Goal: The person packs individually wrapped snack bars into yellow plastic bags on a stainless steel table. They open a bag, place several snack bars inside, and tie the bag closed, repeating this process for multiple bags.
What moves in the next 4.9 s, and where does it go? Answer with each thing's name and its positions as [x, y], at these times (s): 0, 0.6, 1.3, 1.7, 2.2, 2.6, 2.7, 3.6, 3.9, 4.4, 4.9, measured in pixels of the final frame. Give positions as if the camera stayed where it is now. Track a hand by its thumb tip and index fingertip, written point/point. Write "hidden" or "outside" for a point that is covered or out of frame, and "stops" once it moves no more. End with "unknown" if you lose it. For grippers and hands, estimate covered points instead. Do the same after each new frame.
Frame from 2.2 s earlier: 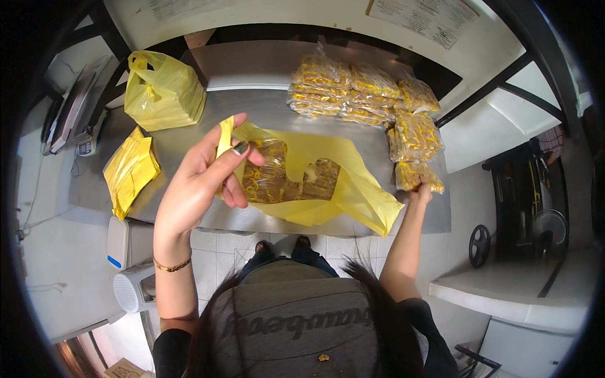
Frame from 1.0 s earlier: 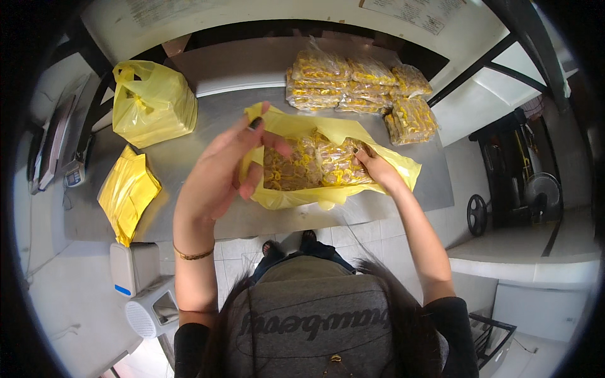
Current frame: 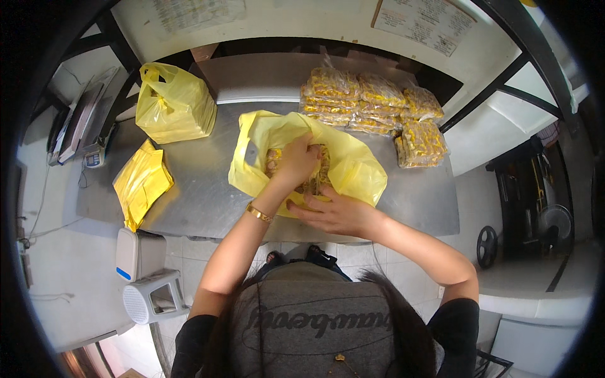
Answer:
yellow plastic carrier bag: [307, 168] [316, 177] [324, 182] stops
left hand: [317, 146]/[314, 144] [324, 164]/[330, 173] [319, 169]/[319, 179] [294, 175]/[298, 181] [303, 169]/[309, 166] [305, 176]/[311, 174] [304, 174]/[309, 172] [314, 173]/[317, 163] [314, 167]/[316, 164] stops
right hand: [324, 217]/[309, 208] [320, 150]/[317, 144] [339, 172]/[331, 169] [366, 170]/[357, 164] [347, 164]/[342, 164] [349, 172]/[343, 171] [351, 171]/[345, 170] [321, 151]/[316, 153] [334, 172]/[330, 162] [331, 171]/[332, 157] [328, 176]/[330, 169]

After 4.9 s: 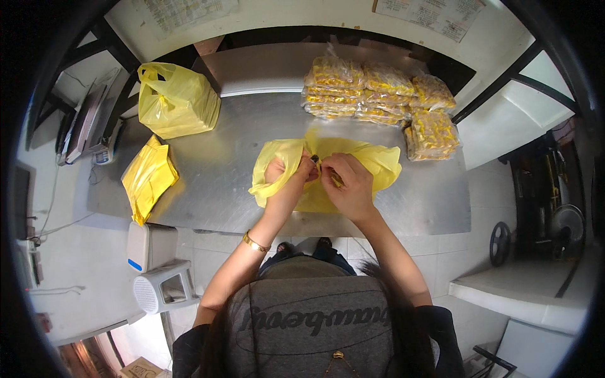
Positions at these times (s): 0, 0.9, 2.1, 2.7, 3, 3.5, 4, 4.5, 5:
yellow plastic carrier bag: [321, 176] [324, 177] [322, 176] [326, 176] [318, 185] [303, 157] [310, 159] [286, 158] [191, 163]
stack of flat yellow bags: [149, 178] [149, 178] [149, 178] [149, 178] [149, 178] [149, 178] [142, 183] [143, 179] [118, 182]
left hand: [310, 156]/[311, 156] [313, 170]/[317, 162] [304, 181]/[305, 174] [262, 175]/[260, 166] [339, 123]/[328, 120] [262, 156]/[226, 117] [184, 193]/[164, 177] [152, 199]/[149, 187] [138, 201]/[129, 189]
right hand: [325, 170]/[326, 162] [331, 169]/[326, 160] [337, 169]/[338, 162] [385, 165]/[388, 137] [336, 116]/[322, 88] [296, 98]/[284, 66] [283, 88]/[287, 108] [258, 73]/[260, 92] [141, 94]/[147, 115]

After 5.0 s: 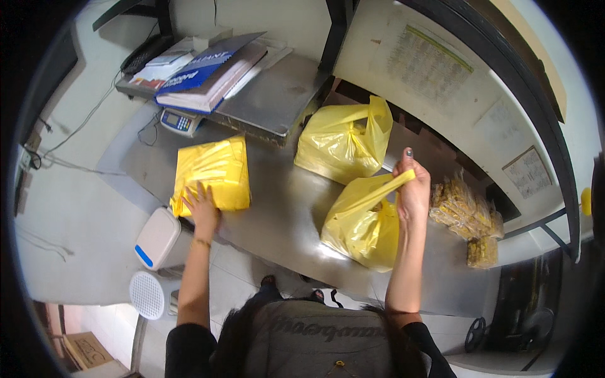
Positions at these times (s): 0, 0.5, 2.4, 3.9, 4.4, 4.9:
yellow plastic carrier bag: [364, 224] [319, 171] [341, 185] stops
stack of flat yellow bags: [212, 176] [210, 168] [203, 181] hidden hidden [232, 197]
yellow plastic carrier bag: hidden hidden [205, 203] [419, 310] [448, 318] [452, 313]
left hand: [214, 206]/[207, 185] [303, 211]/[290, 183] [231, 218]/[227, 207] [407, 296]/[406, 297] [452, 291]/[450, 293] [458, 295]/[456, 296]
right hand: [408, 150]/[397, 173] [324, 106]/[322, 105] [212, 206]/[210, 203] [443, 321]/[444, 319] [456, 304]/[463, 302] [460, 305]/[460, 304]

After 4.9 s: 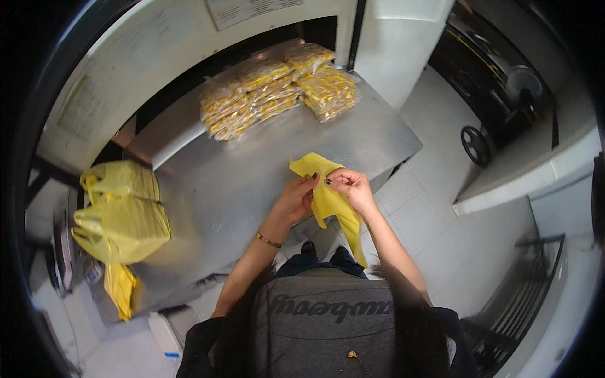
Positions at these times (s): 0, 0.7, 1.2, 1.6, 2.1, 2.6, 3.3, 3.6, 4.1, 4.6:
yellow plastic carrier bag: [331, 198] [331, 209] [310, 207] [294, 205] [291, 207] [286, 202] [285, 201] [283, 183] [295, 160] [304, 161]
left hand: [313, 176]/[319, 175] [317, 192]/[319, 198] [287, 193]/[292, 188] [273, 192]/[281, 190] [274, 193]/[281, 189] [249, 193]/[258, 184] [237, 188]/[237, 182] [232, 182]/[232, 165] [248, 189]/[240, 173] [252, 196]/[243, 179]
right hand: [328, 182]/[327, 181] [330, 199]/[327, 192] [302, 193]/[301, 191] [291, 188]/[290, 185] [285, 190]/[284, 186] [313, 177]/[312, 174] [288, 158]/[275, 145] [326, 139]/[320, 134] [335, 140]/[327, 138] [354, 129]/[347, 122]

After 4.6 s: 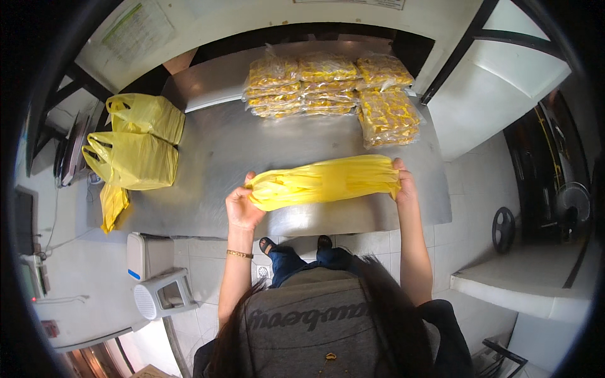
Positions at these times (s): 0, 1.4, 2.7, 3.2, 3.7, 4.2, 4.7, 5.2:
yellow plastic carrier bag: [324, 181] [330, 169] [316, 163] [331, 187] [314, 180] [310, 181] [309, 180] [304, 179]
clear pack of snack bars: [389, 114] [389, 113] [333, 177] [321, 195] [308, 191] [307, 192] [307, 192] [305, 187]
clear pack of snack bars: hidden hidden [384, 121] [384, 121] [384, 121] [389, 122] [377, 118] [302, 196]
left hand: [255, 194]/[254, 173] [277, 185]/[279, 172] [301, 208]/[288, 185] [303, 216]/[284, 185] [289, 211]/[274, 167] [290, 202]/[284, 169] [280, 190]/[285, 170] [273, 156]/[286, 136]
right hand: [394, 170]/[392, 159] [396, 106]/[412, 95] [385, 195]/[378, 163] [333, 212]/[341, 199] [326, 198]/[318, 171] [397, 121]/[407, 124] [395, 116]/[399, 110] [316, 168]/[311, 161]

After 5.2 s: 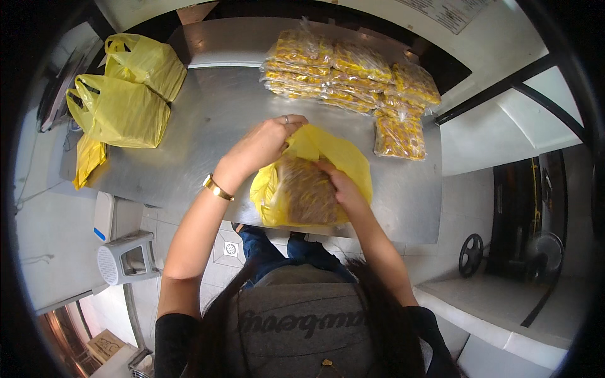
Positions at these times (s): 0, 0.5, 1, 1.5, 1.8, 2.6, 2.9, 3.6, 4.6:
yellow plastic carrier bag: [314, 175] [328, 171] [325, 178] [331, 173] [350, 173] [323, 179] [331, 173] [342, 157] [351, 158]
clear pack of snack bars: [306, 180] [303, 174] [305, 175] [306, 176] [315, 170] [304, 168] [296, 167] stops
clear pack of snack bars: [304, 191] [347, 177] [336, 184] [351, 169] [348, 172] [338, 180] [353, 173] stops
left hand: [284, 142]/[305, 123] [319, 188]/[323, 175] [308, 205]/[305, 180] [344, 194]/[355, 173] [337, 187]/[345, 166] [297, 192]/[297, 180] [238, 173]/[258, 154] [243, 97]/[260, 100] [290, 182]/[305, 142]
right hand: [325, 164]/[320, 155] [349, 160]/[350, 152] [353, 164]/[354, 157] [407, 160]/[422, 154] [444, 147]/[455, 144] [331, 153]/[327, 147] [398, 164]/[384, 143] [431, 163]/[416, 128] [407, 141]/[405, 137]

